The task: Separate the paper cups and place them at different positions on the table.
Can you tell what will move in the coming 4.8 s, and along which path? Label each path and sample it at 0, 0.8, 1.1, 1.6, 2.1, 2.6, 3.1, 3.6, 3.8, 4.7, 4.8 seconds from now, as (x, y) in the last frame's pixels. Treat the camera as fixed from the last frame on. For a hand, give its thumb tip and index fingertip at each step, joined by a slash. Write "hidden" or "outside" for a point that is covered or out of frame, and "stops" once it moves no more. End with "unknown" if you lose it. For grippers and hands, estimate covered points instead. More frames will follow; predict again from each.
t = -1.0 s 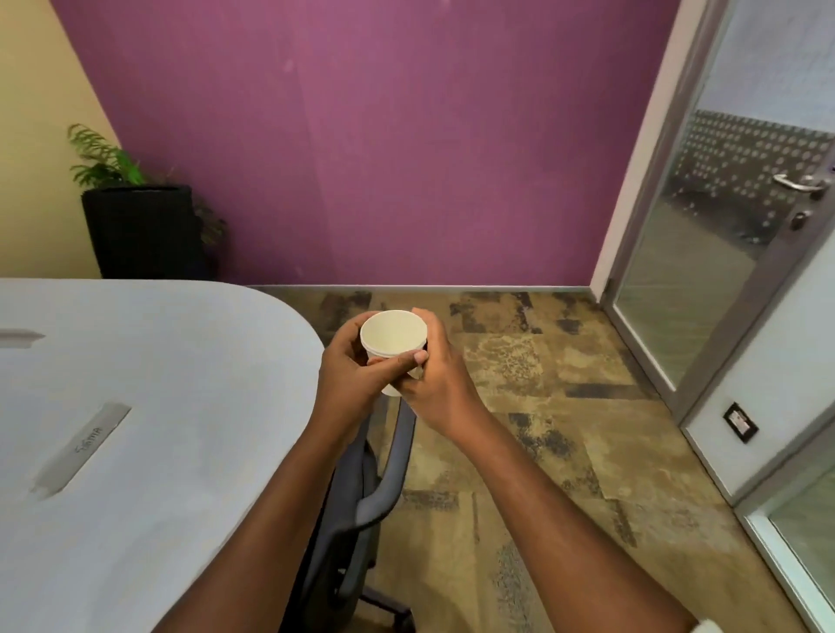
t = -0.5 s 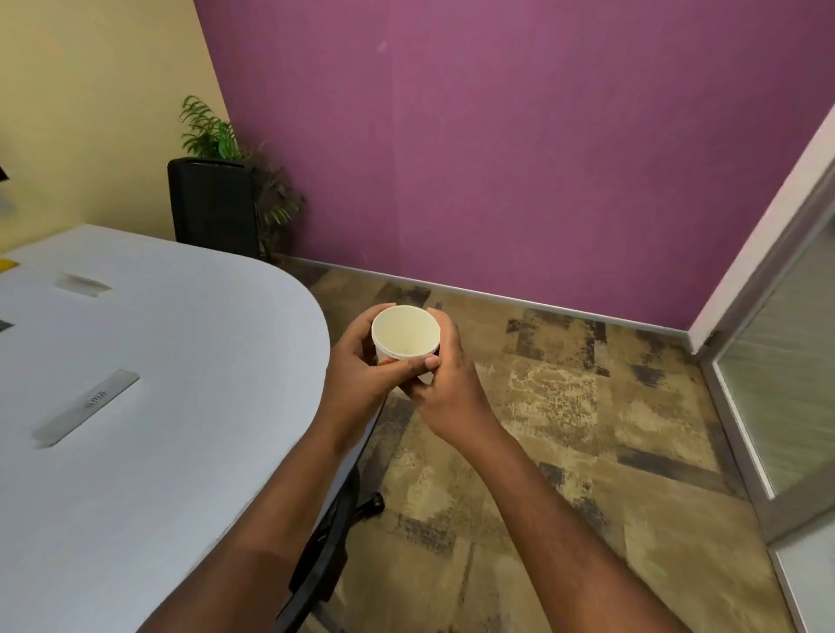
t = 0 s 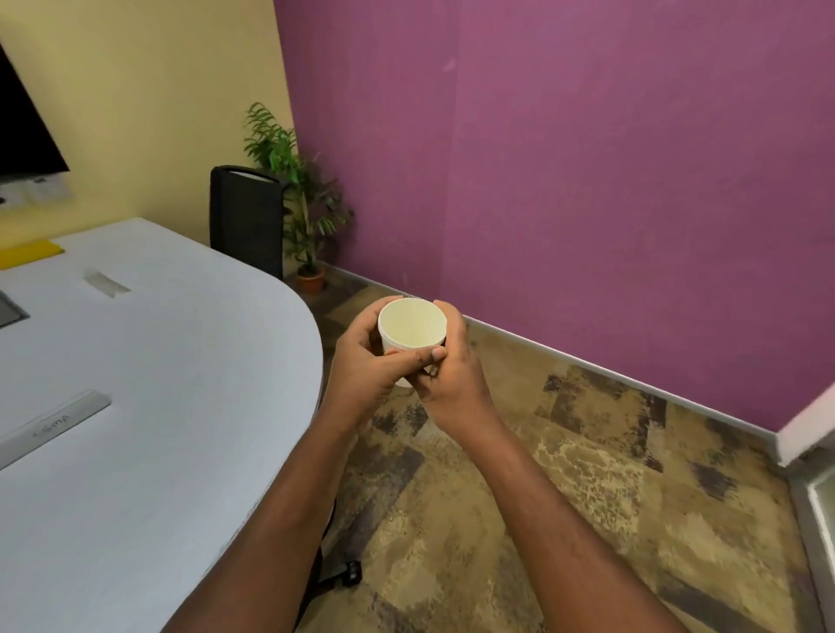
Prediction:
white paper cup: (412, 328) (350, 292) (296, 290) (220, 293) (163, 327) (123, 303) (121, 356) (122, 375) stops
white paper cup: (412, 350) (370, 298) (316, 294) (235, 296) (176, 320) (139, 346) (112, 362) (109, 368) (107, 369) (151, 328) (159, 327)
left hand: (439, 350)/(407, 299) (394, 289)/(354, 271) (333, 280)/(291, 267) (260, 315)/(213, 279) (186, 315)/(152, 313) (169, 342)/(124, 348) (141, 356)/(94, 360) (136, 363)/(90, 367) (135, 364)/(88, 368) (179, 329)/(139, 325) (188, 325)/(147, 325)
right hand: (397, 371)/(434, 302) (360, 313)/(357, 269) (301, 304)/(298, 265) (218, 292)/(220, 273) (166, 317)/(160, 301) (120, 299)/(123, 284) (114, 355)/(120, 339) (119, 375)/(123, 357) (118, 377)/(122, 359) (180, 351)/(164, 327) (190, 352)/(168, 328)

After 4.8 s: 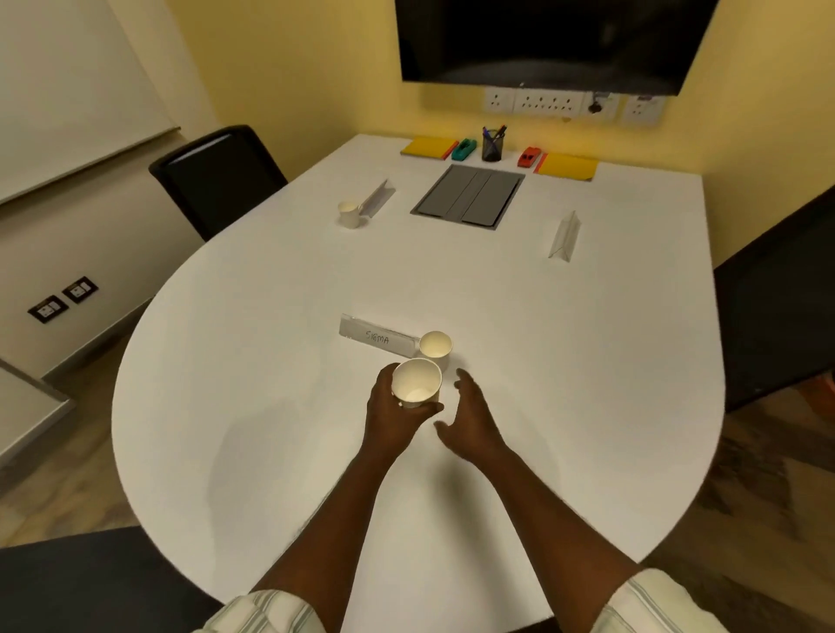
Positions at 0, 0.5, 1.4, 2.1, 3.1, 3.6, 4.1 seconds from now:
white paper cup: (416, 382) (476, 527) outside outside outside outside (791, 95)
left hand: (442, 407)/(411, 369) (511, 592)/(482, 498) outside outside outside outside (778, 78)/(776, 86)
right hand: (433, 422)/(461, 371) (446, 561)/(491, 502) outside outside outside outside (791, 106)/(784, 84)

